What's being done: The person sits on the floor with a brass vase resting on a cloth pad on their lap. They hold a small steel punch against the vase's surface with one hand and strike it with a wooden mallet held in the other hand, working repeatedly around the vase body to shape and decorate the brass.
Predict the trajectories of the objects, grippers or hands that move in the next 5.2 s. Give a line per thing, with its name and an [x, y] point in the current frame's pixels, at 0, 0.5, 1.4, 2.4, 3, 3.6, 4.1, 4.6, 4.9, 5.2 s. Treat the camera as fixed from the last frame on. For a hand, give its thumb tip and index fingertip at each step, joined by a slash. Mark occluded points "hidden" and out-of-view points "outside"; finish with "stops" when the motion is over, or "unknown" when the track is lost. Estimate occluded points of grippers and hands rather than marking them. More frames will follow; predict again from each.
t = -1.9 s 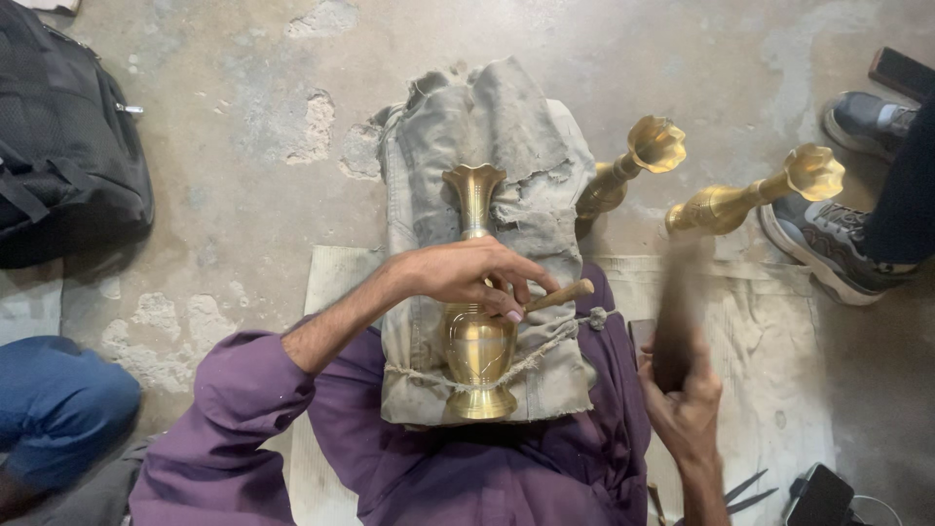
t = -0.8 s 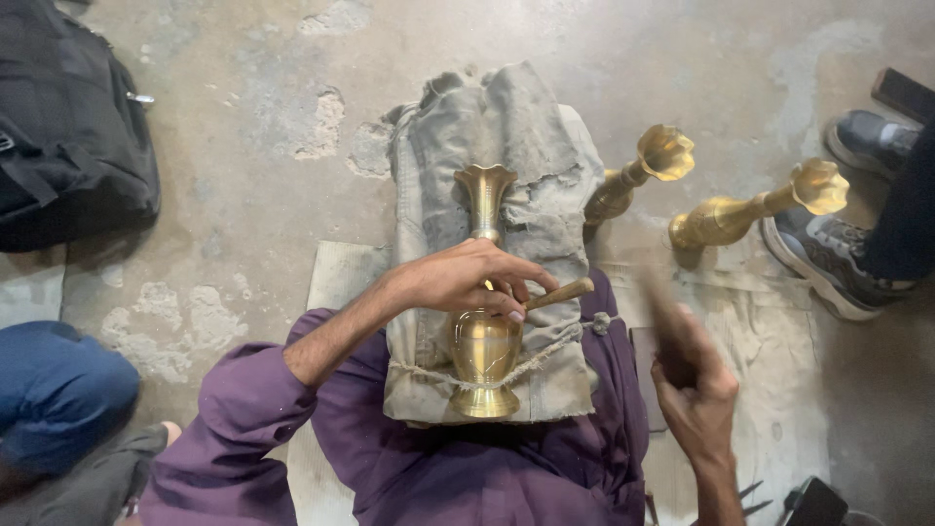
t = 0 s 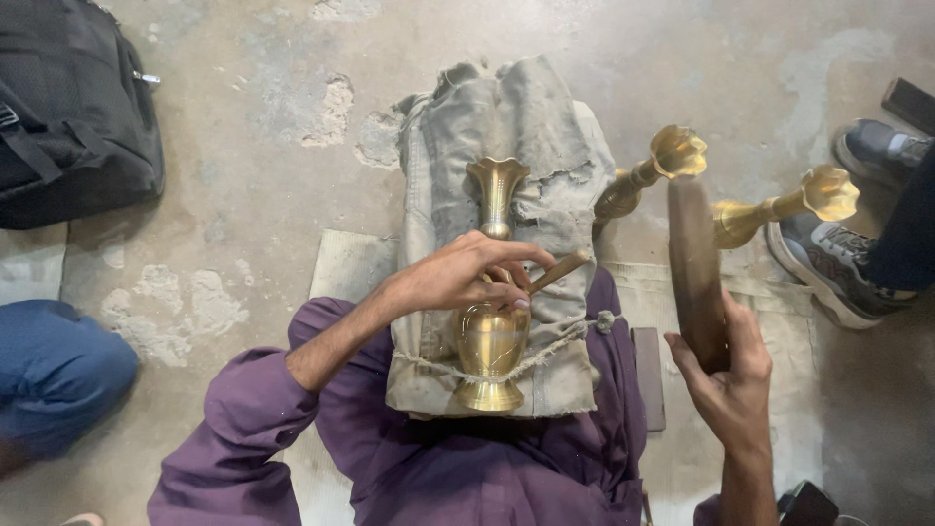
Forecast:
small steel punch: [555, 273] [554, 273] [538, 262] [538, 264] [532, 264] [476, 257] [480, 255] [464, 270] stops
flat wooden mallet stick: [697, 275] [655, 298] [703, 258] [679, 261] [699, 230] [627, 235] [594, 160] [664, 325] [622, 267] [571, 192]
left hand: [525, 301]/[554, 264] [524, 301]/[554, 264] [522, 296]/[539, 251] [518, 302]/[535, 255] [515, 302]/[529, 258] [495, 287]/[475, 250] [496, 289]/[479, 248] [491, 286]/[466, 268] [491, 285]/[463, 277] [490, 286]/[465, 276]
right hand: [667, 338]/[708, 285] [672, 341]/[694, 293] [690, 325]/[716, 266] [695, 312]/[700, 250] [697, 308]/[701, 239] [669, 265]/[652, 213] [672, 200]/[623, 154] [577, 365]/[596, 331] [582, 343]/[584, 304] [626, 247]/[630, 175]

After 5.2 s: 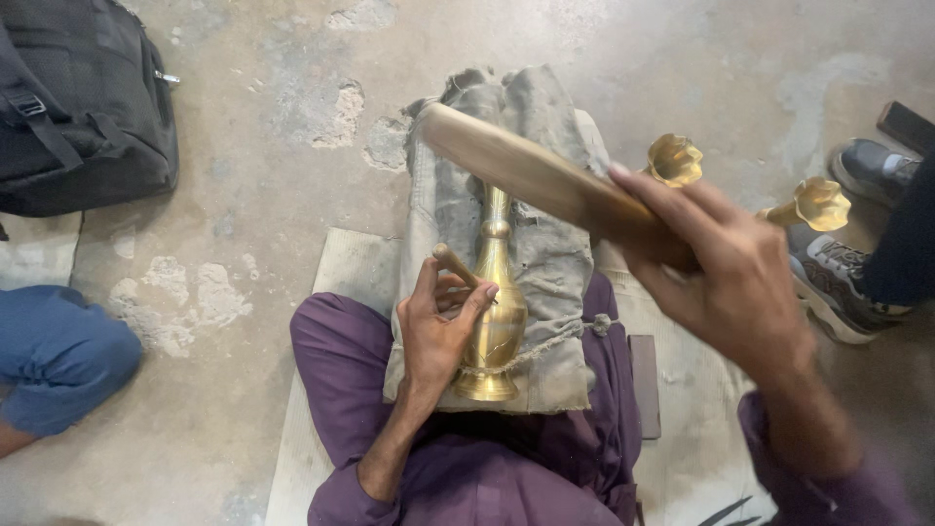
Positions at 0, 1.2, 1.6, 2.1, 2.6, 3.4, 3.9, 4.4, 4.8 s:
small steel punch: [462, 270] [472, 261] [480, 256] [489, 253] [493, 253] [506, 250] [508, 252] stops
flat wooden mallet stick: [570, 193] [597, 174] [665, 203] [672, 216] [671, 217] [636, 200] [654, 215] [657, 217] [661, 246]
left hand: [489, 285]/[465, 275] [497, 281]/[472, 248] [501, 281]/[479, 246] [504, 279]/[485, 239] [506, 279]/[489, 238] [516, 283]/[502, 233] [517, 285]/[504, 234] stops
right hand: [622, 248]/[626, 178] [622, 197]/[580, 155] [668, 204]/[605, 172] [686, 225]/[628, 184] [684, 229]/[630, 181] [674, 235]/[640, 174] [681, 250]/[658, 190] [676, 252]/[650, 186] [681, 269]/[651, 211]

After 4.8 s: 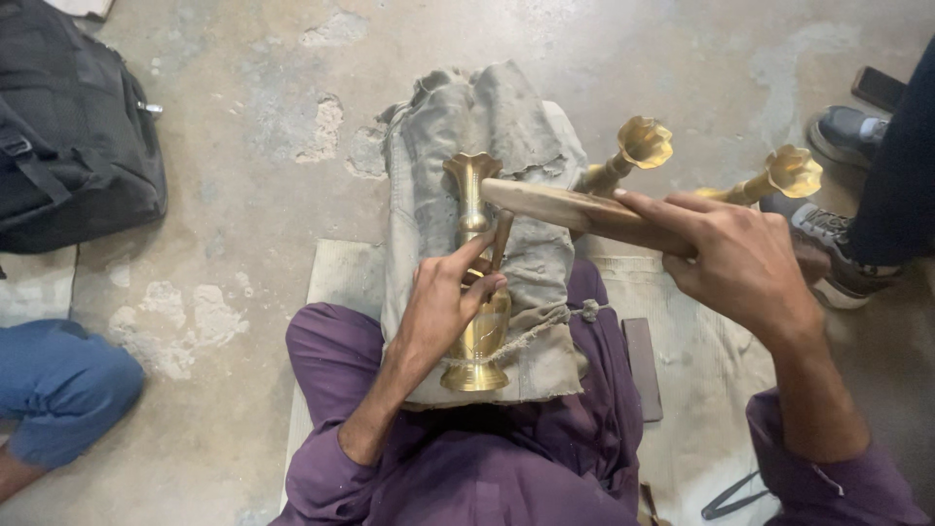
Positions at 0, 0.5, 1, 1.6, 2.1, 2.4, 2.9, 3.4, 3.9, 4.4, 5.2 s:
small steel punch: [498, 248] [501, 253] [503, 255] [505, 259] [511, 262] [511, 266] [512, 268] [513, 269] [510, 270] [510, 272] [503, 274]
flat wooden mallet stick: [643, 226] [644, 236] [645, 218] [639, 245] [637, 250] [639, 243] [647, 228] [646, 215] [654, 221] [655, 236] [643, 228]
left hand: [505, 279]/[493, 231] [505, 283]/[496, 234] [504, 285]/[502, 232] [505, 287]/[503, 237] [506, 288]/[510, 241] [503, 294]/[508, 248] [505, 296]/[510, 248] [507, 297]/[510, 252] [503, 298]/[503, 252] stops
right hand: [665, 248]/[629, 193] [662, 252]/[634, 201] [661, 268]/[647, 208] [658, 271]/[640, 212] [658, 276]/[639, 216] [652, 274]/[653, 216] [665, 283]/[664, 218] [650, 283]/[656, 222] [660, 283]/[665, 222] [659, 281]/[664, 221] [660, 285]/[653, 227]

